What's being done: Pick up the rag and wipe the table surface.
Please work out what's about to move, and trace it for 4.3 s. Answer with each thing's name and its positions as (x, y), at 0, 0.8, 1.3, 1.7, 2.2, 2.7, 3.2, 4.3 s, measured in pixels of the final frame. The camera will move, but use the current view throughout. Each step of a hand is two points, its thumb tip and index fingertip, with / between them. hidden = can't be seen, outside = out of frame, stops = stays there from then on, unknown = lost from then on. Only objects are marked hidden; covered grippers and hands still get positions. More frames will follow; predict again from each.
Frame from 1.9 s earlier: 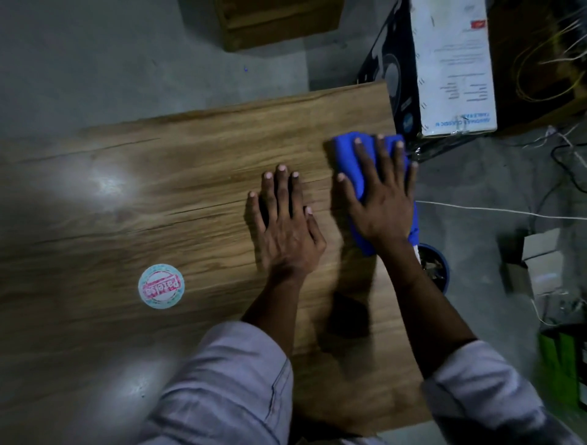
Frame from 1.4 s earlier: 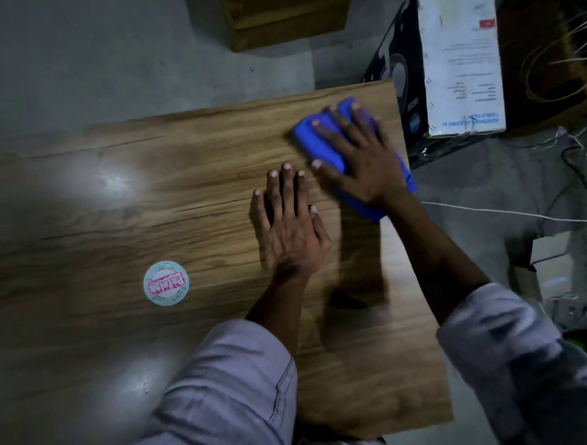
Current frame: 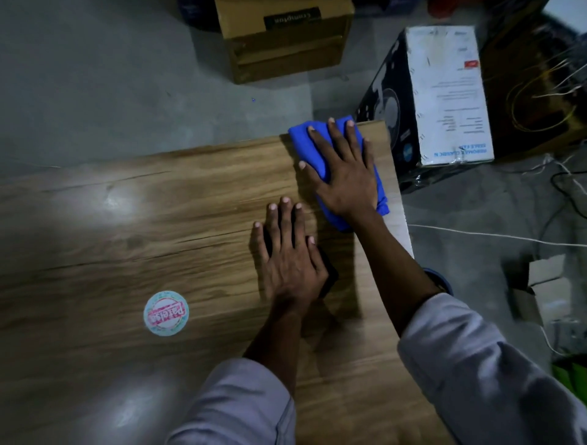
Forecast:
blue rag: (338, 171) (346, 180) (333, 176) (375, 166) (366, 153) (383, 174) (336, 198) (360, 259)
left hand: (310, 239)/(294, 205) (311, 240)/(293, 206) (298, 241)/(289, 212) (311, 239)/(294, 206) (312, 241)/(295, 206) (311, 240)/(293, 205) (308, 241)/(286, 210) (313, 248)/(287, 211)
right hand: (307, 164)/(317, 129) (316, 173)/(329, 139) (300, 165)/(317, 133) (347, 146)/(371, 123) (339, 142)/(345, 112) (349, 167)/(362, 132) (307, 207)/(307, 167) (336, 267)/(333, 232)

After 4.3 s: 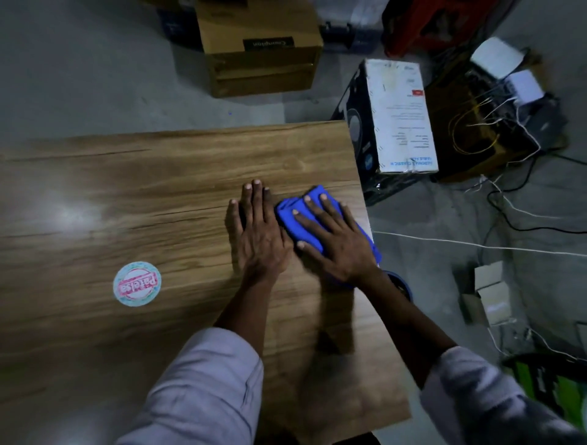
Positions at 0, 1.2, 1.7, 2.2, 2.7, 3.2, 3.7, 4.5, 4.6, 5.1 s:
blue rag: (326, 233) (335, 325) (354, 375) (360, 401) (386, 422) (292, 423) (395, 411) (370, 384) (378, 406) (367, 382)
left hand: (284, 223)/(261, 190) (291, 346)/(272, 311) (294, 384)/(281, 339) (290, 423)/(277, 375) outside/(277, 392) (219, 433)/(225, 407) (239, 414)/(257, 413) (256, 347)/(271, 338) (262, 340)/(273, 328) (260, 281)/(270, 262)
right hand: (304, 241)/(302, 209) (314, 352)/(306, 315) (333, 406)/(323, 365) (336, 433)/(328, 391) (355, 424)/(371, 379) (272, 442)/(269, 386) (381, 408)/(411, 386) (346, 410)/(380, 374) (354, 415)/(392, 382) (333, 360)/(373, 344)

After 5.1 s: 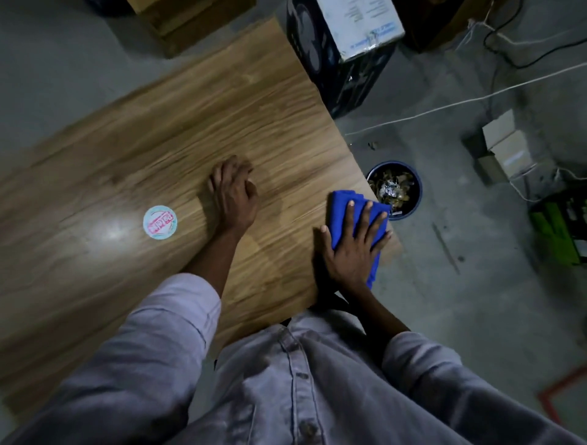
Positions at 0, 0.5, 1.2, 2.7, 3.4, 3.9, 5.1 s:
blue rag: (357, 234) (311, 169) (224, 66) (266, 135) (240, 71) (240, 71) (273, 101)
left hand: (247, 188)/(250, 171) (235, 149)/(219, 126) (233, 148)/(216, 124) (238, 154)/(218, 125) (234, 147)/(219, 126) (236, 110)/(220, 63) (242, 191)/(220, 174)
right hand: (326, 227)/(356, 205) (285, 163)/(311, 142) (207, 68)/(208, 48) (261, 159)/(247, 143) (234, 100)/(211, 77) (259, 101)/(248, 64) (250, 125)/(249, 93)

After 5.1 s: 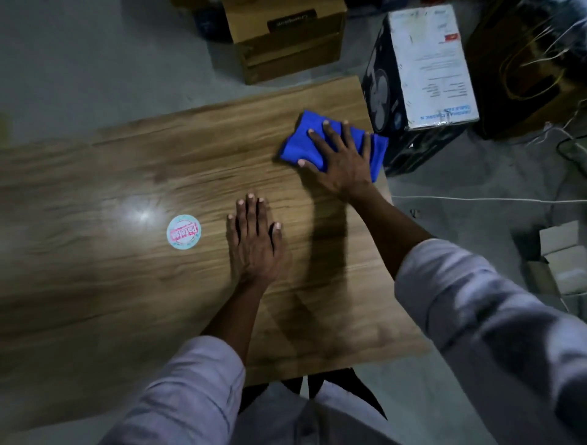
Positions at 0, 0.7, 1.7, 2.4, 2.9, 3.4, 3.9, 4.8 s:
blue rag: (334, 149) (347, 206) (312, 380) (292, 323) (362, 300) (270, 307) (351, 307) (338, 207)
left hand: (274, 226)/(258, 202) (273, 294)/(260, 266) (249, 352)/(255, 326) (214, 366)/(222, 349) (212, 352)/(220, 340) (195, 349)/(206, 336) (223, 314)/(233, 304) (224, 275)/(234, 268)
right hand: (303, 165)/(313, 135) (324, 230)/(322, 193) (300, 398)/(283, 360) (272, 340)/(269, 306) (371, 311)/(372, 271) (245, 356)/(241, 314) (351, 299)/(352, 266) (341, 203)/(343, 176)

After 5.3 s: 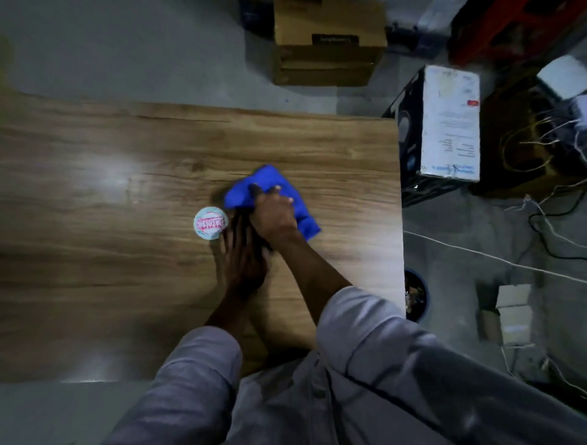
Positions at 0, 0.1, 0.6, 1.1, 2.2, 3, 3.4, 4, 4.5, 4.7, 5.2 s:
blue rag: (272, 200) (254, 202) (353, 183) (343, 161) (337, 135) (321, 130) (290, 165) (287, 153) (305, 254) (344, 157) (298, 288)
left hand: (258, 246)/(247, 223) (258, 248)/(245, 224) (259, 240)/(248, 221) (261, 239)/(249, 219) (260, 240)/(249, 217) (261, 240)/(247, 207) (262, 240)/(248, 207) (261, 240)/(248, 208) (262, 242)/(246, 209) (260, 239)/(246, 208) (244, 256)/(247, 236)
right hand: (259, 205)/(262, 185) (261, 198)/(258, 186) (339, 176)/(349, 159) (358, 161)/(353, 137) (316, 150)/(315, 120) (288, 148)/(292, 122) (270, 189)/(271, 155) (272, 177)/(268, 144) (303, 242)/(299, 248) (341, 165)/(348, 153) (269, 324)/(271, 298)

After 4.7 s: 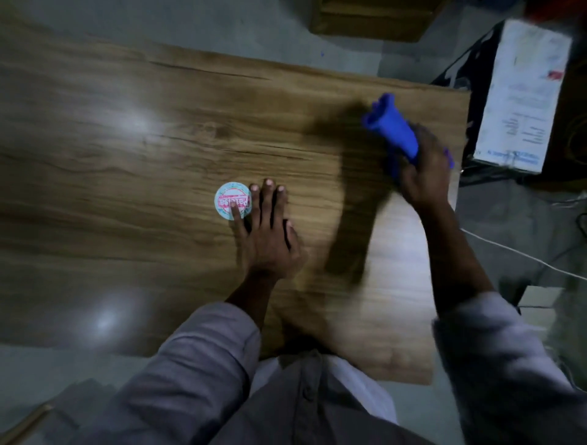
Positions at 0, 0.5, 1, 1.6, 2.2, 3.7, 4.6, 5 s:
blue rag: (400, 138) (326, 285) (358, 244) (304, 346) (319, 359) (240, 322) (378, 340) (321, 276)
left hand: (288, 226)/(276, 189) (270, 245)/(274, 222) (280, 337)/(280, 293) (296, 376)/(309, 330) (299, 386)/(300, 358) (207, 338)/(245, 311) (230, 309)/(235, 267) (182, 310)/(176, 270)
right hand: (397, 148)/(404, 132) (291, 321)/(295, 290) (323, 263)/(342, 227) (306, 381)/(310, 349) (314, 414)/(320, 369) (233, 362)/(246, 331) (339, 358)/(367, 338) (282, 285)/(312, 262)

